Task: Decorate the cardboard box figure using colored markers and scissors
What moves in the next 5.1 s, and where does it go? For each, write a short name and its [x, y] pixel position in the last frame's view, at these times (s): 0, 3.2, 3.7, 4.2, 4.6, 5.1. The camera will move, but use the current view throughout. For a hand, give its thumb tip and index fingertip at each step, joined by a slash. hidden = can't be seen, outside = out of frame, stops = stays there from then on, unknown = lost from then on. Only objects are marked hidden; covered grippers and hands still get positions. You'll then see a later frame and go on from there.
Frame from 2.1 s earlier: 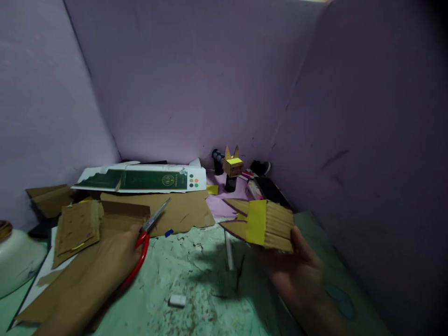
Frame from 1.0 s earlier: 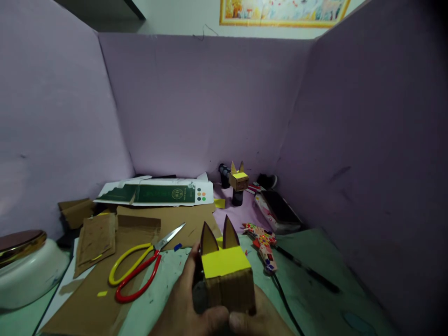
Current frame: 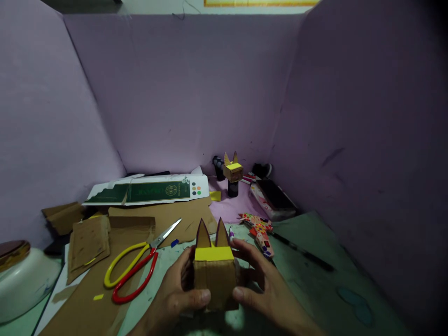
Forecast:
cardboard box figure with pointed ears and yellow strip: [215, 273] hidden hidden [232, 284] [224, 297] [224, 292]
white marker with purple tip: hidden [296, 253] [298, 253] [267, 265] [258, 281] [293, 255]
right hand: [231, 292]/[230, 242] [269, 250]/[264, 252] [271, 249]/[266, 255] [254, 301]/[246, 248] [241, 330]/[236, 265] [271, 254]/[260, 238]

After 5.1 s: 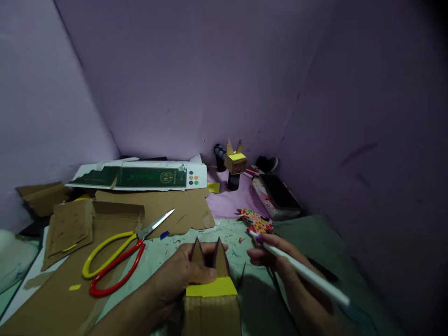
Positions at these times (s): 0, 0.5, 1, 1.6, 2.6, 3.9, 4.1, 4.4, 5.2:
cardboard box figure with pointed ears and yellow strip: [212, 301] [213, 300] [214, 309] [213, 308] [213, 310] [213, 308] [214, 308] stops
white marker with purple tip: [300, 268] [288, 265] [285, 277] [287, 283] [292, 289] [294, 288] [288, 285] [292, 284] [290, 292]
left hand: [224, 278]/[230, 258] [229, 284]/[242, 259] [231, 288]/[243, 261] [230, 285]/[236, 256] [231, 286]/[237, 263] stops
right hand: [271, 261]/[260, 240] [261, 252]/[250, 244] [258, 264]/[248, 260] [255, 270]/[246, 269] [258, 274]/[248, 282] [260, 272]/[248, 281] [258, 273]/[248, 271] [259, 272]/[250, 272] [258, 279]/[249, 298]

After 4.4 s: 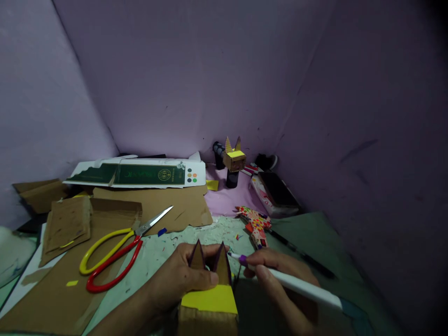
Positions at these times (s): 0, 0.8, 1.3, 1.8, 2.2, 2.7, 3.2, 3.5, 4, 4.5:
white marker with purple tip: [287, 280] [285, 287] [287, 281] [284, 277] [284, 271] [297, 271] [283, 275] stops
left hand: [225, 285]/[234, 257] [226, 284]/[234, 257] [227, 286]/[235, 258] [226, 287]/[237, 264] [227, 289]/[240, 266] [229, 288]/[241, 263] [228, 292]/[241, 269] [228, 291]/[238, 275] [229, 288]/[241, 269] [227, 292]/[238, 273]
right hand: [255, 268]/[245, 267] [253, 275]/[245, 293] [259, 267]/[251, 269] [255, 264]/[248, 267] [258, 258]/[247, 261] [264, 257]/[252, 259] [256, 261]/[247, 263] [258, 263]/[249, 267] [260, 264]/[249, 268] [259, 263]/[248, 271]

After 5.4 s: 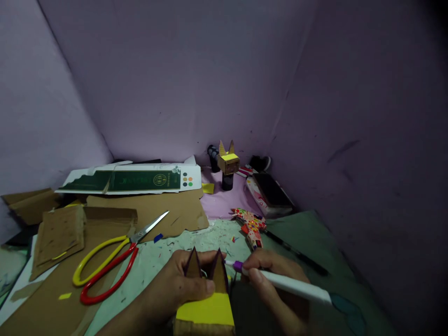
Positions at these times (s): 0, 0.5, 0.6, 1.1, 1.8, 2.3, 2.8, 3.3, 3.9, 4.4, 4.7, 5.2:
cardboard box figure with pointed ears and yellow strip: [204, 309] [205, 311] [205, 310] [206, 311] [206, 309] [205, 311] [205, 313] [204, 313] [204, 311] [203, 311] [205, 297] [202, 295]
white marker with purple tip: [280, 281] [281, 283] [280, 282] [283, 283] [279, 278] [280, 279] [279, 279] [282, 284] [287, 276] [250, 285] [248, 280] [241, 273]
left hand: [224, 290]/[231, 273] [224, 292]/[231, 271] [224, 293]/[232, 272] [224, 295]/[235, 274] [223, 296]/[236, 277] [225, 297]/[239, 275] [224, 295]/[235, 275] [222, 294]/[231, 266] [222, 293]/[230, 263] [212, 264]/[228, 255] [187, 238]/[205, 248] [186, 249]/[196, 253]
right hand: [251, 267]/[245, 281] [250, 269]/[245, 284] [251, 269]/[244, 282] [254, 270]/[245, 276] [252, 265]/[241, 274] [253, 267]/[243, 273] [254, 267]/[243, 277] [250, 269]/[242, 282] [258, 261]/[245, 268] [222, 333]/[226, 246] [216, 317]/[222, 241] [218, 309]/[222, 245]

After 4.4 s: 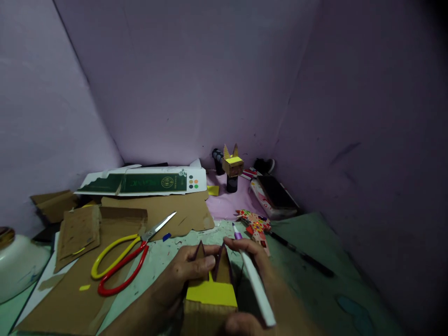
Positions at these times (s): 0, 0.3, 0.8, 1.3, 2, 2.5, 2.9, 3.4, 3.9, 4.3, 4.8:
cardboard box figure with pointed ears and yellow strip: [211, 301] [212, 289] [209, 287] [210, 303] [211, 306] [211, 312] stops
white marker with purple tip: [254, 278] [252, 274] [246, 268] [290, 271] [251, 258] [245, 264] [246, 265] [250, 269] [252, 270] [254, 273] [251, 273]
left hand: [219, 258]/[233, 251] [196, 235]/[212, 244] [195, 244]/[203, 249] [200, 257]/[211, 250] [211, 258]/[213, 240] stops
right hand: [229, 320]/[232, 242] [223, 306]/[228, 238] [225, 300]/[228, 242] [260, 255]/[252, 235] [230, 252]/[226, 249] [227, 257]/[220, 254] [227, 256]/[221, 256] [227, 257]/[222, 265] [229, 258]/[227, 272] [231, 261]/[228, 276] [229, 262]/[227, 280]

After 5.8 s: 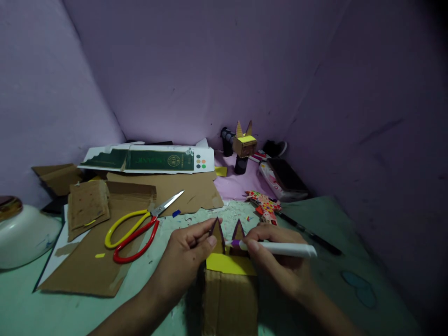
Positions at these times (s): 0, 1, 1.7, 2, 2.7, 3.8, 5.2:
cardboard box figure with pointed ears and yellow strip: [230, 284] [230, 287] [232, 288] [231, 288] [229, 286] [232, 288] [224, 234]
white marker with purple tip: [272, 248] [286, 238] [276, 240] [274, 244] [319, 218] [256, 238] [261, 217]
left hand: [228, 236]/[231, 219] [229, 239]/[232, 220] [230, 240]/[236, 221] [231, 242]/[237, 223] [228, 240]/[229, 225] [223, 246]/[225, 226] [225, 247]/[213, 202]
right hand: [248, 238]/[244, 252] [257, 230]/[251, 231] [252, 232]/[246, 232] [249, 235]/[243, 236] [288, 205]/[283, 210] [246, 317]/[235, 217] [240, 246]/[247, 200]

